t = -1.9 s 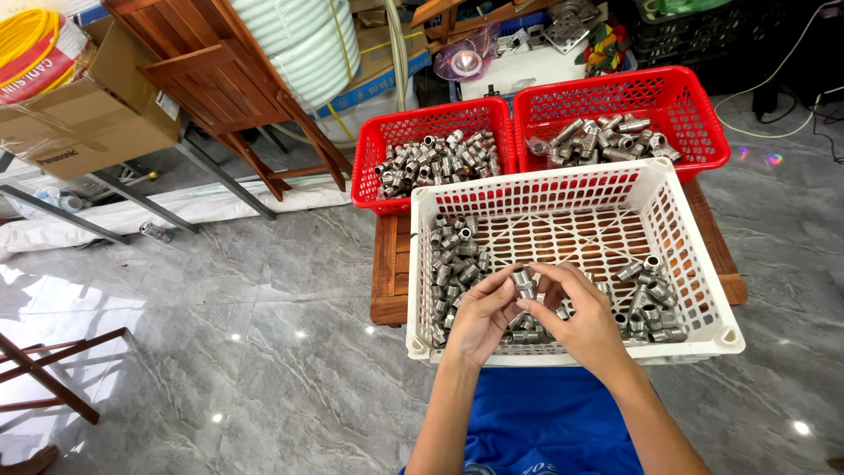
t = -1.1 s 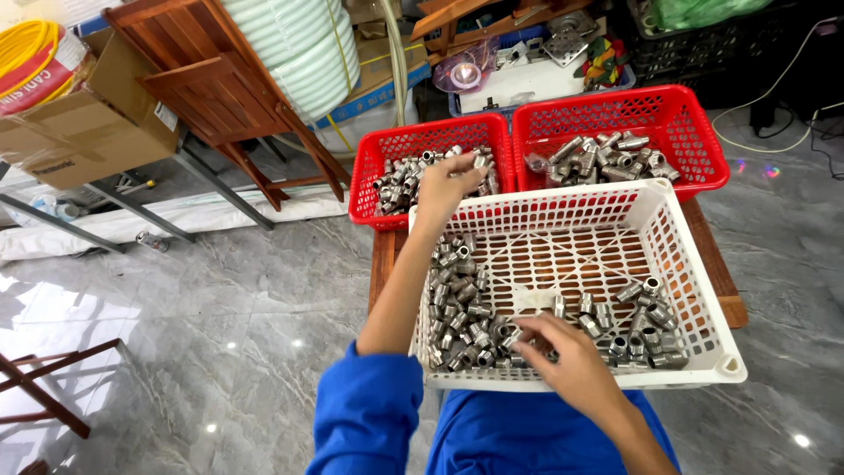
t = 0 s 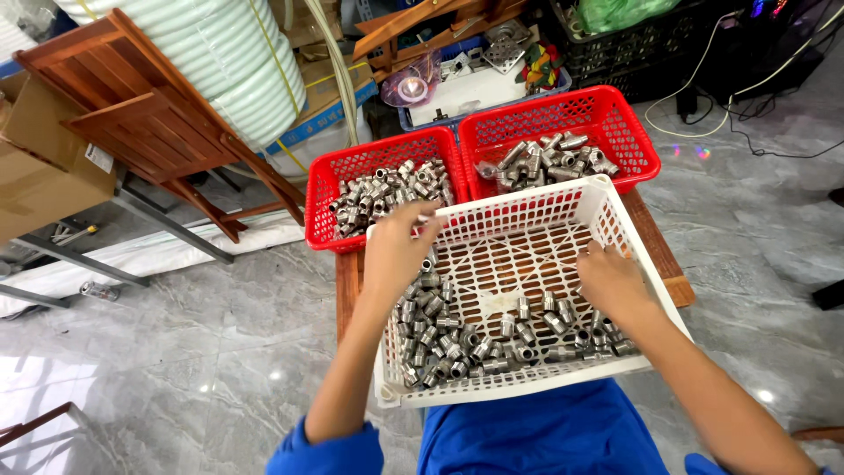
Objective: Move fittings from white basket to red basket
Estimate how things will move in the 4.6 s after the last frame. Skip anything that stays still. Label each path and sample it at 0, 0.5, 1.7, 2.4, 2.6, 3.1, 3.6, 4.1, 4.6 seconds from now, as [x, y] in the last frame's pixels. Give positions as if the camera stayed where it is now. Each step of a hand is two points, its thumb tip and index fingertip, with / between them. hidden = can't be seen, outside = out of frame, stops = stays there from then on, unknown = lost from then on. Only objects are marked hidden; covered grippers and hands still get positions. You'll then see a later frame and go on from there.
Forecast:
steel threaded pipe fitting: [597, 271] [574, 270] [483, 319] [473, 323] [472, 325] [469, 322] [477, 318] stops
left hand: [442, 220]/[439, 204] [472, 336]/[469, 324] [473, 323]/[473, 311] [462, 315]/[466, 303] [461, 315]/[464, 304] [458, 315]/[462, 300] [472, 304]/[472, 285] [473, 311]/[473, 292] [472, 311]/[472, 294]
right hand: [587, 284]/[589, 269] [578, 274]/[577, 269] [496, 321]/[489, 303] [487, 341]/[484, 320] [482, 346]/[482, 313] [479, 345]/[477, 316] [484, 327]/[489, 307] [488, 329]/[493, 308] [485, 332]/[492, 314]

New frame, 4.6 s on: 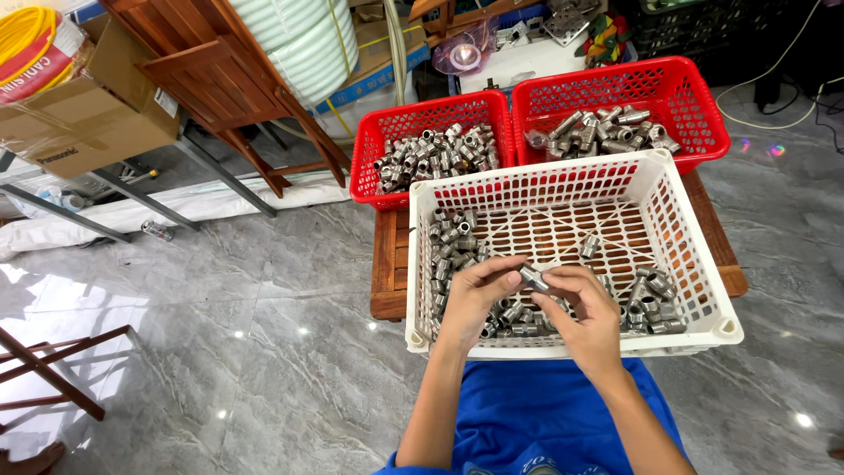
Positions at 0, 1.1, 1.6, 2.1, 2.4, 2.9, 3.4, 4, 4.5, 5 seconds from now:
steel threaded pipe fitting: [533, 278] [531, 275] [529, 279] [533, 277] [528, 276] [460, 127] hidden hidden hidden hidden
steel fitting with white tape: hidden hidden hidden hidden hidden [544, 281] [544, 281] [533, 297] [518, 267] [520, 275]
left hand: [522, 274]/[522, 258] [528, 282]/[531, 269] [520, 286]/[520, 263] [522, 281]/[517, 267] [524, 286]/[516, 267] [467, 130]/[460, 124] [437, 144]/[442, 134] [474, 258]/[478, 250] [518, 275]/[513, 259] [516, 280]/[509, 264]
right hand: [533, 295]/[543, 278] [543, 275]/[533, 260] [539, 287]/[534, 262] [540, 286]/[540, 266] [539, 283]/[538, 264] [567, 289]/[557, 277] [571, 286]/[564, 274] [527, 306]/[534, 304] [533, 266]/[522, 251] [537, 276]/[526, 261]

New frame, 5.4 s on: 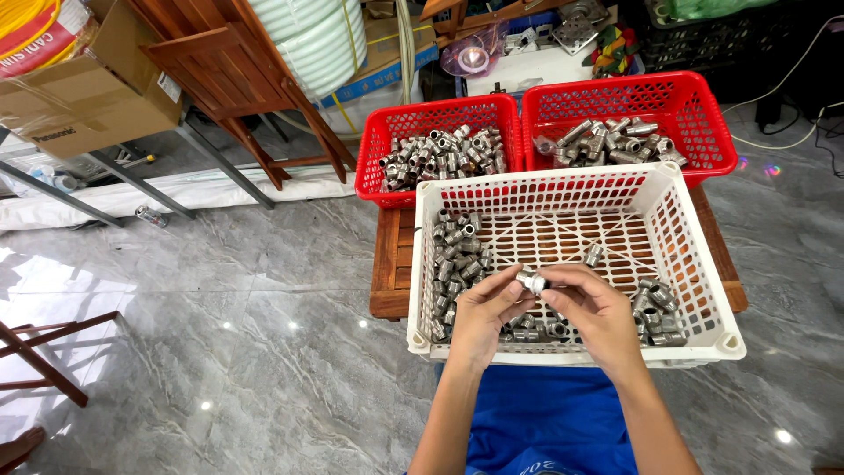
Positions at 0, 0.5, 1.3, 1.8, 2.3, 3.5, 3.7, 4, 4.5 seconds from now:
left hand: [521, 284]/[520, 267] [516, 283]/[524, 269] [512, 289]/[512, 264] [523, 299]/[520, 274] [531, 301]/[520, 289] [522, 297]/[535, 297] [529, 300]/[538, 299] [534, 299]/[540, 299] [526, 289]/[533, 277]
right hand: [542, 296]/[540, 274] [527, 305]/[534, 271] [534, 312]/[537, 271] [548, 285]/[539, 270] [544, 281]/[528, 264] [551, 275]/[541, 264] [550, 273]/[539, 266] [549, 273]/[539, 267] [541, 292]/[536, 268]

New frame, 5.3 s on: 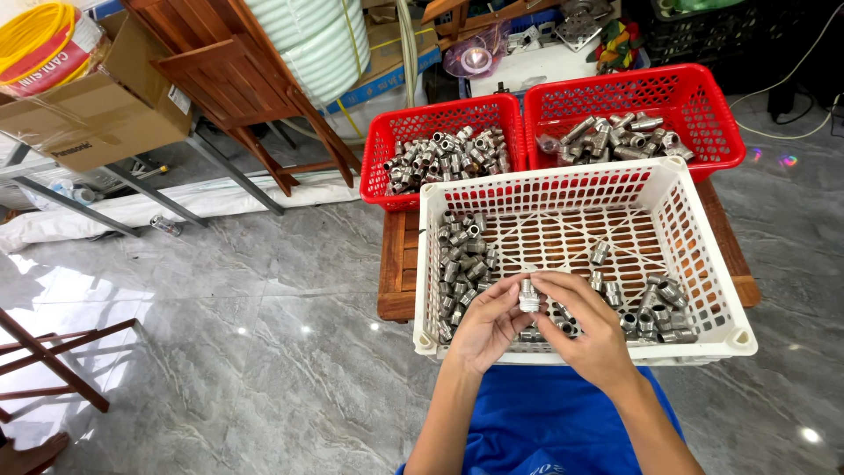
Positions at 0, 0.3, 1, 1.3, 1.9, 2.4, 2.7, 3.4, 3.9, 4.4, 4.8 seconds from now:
steel threaded pipe fitting: hidden hidden [564, 273] [564, 273] [554, 288] [536, 283] [531, 286] [529, 278] [525, 275] [523, 283] [527, 284]
left hand: [514, 290]/[528, 277] [516, 282]/[524, 266] [460, 165]/[456, 156] [457, 156]/[456, 135] [476, 300]/[476, 285] [528, 293]/[534, 283] [531, 302]/[529, 295] [518, 285]/[526, 274] [512, 273]/[522, 261] [511, 279]/[518, 268] [521, 292]/[523, 271]
right hand: [532, 312]/[530, 279] [533, 311]/[533, 271] [584, 291]/[581, 270] [578, 281]/[578, 268] [548, 286]/[554, 284] [533, 277]/[526, 265] [537, 276]/[524, 266] [538, 272]/[530, 251] [526, 295]/[524, 252] [526, 300]/[523, 266] [529, 302]/[525, 267]

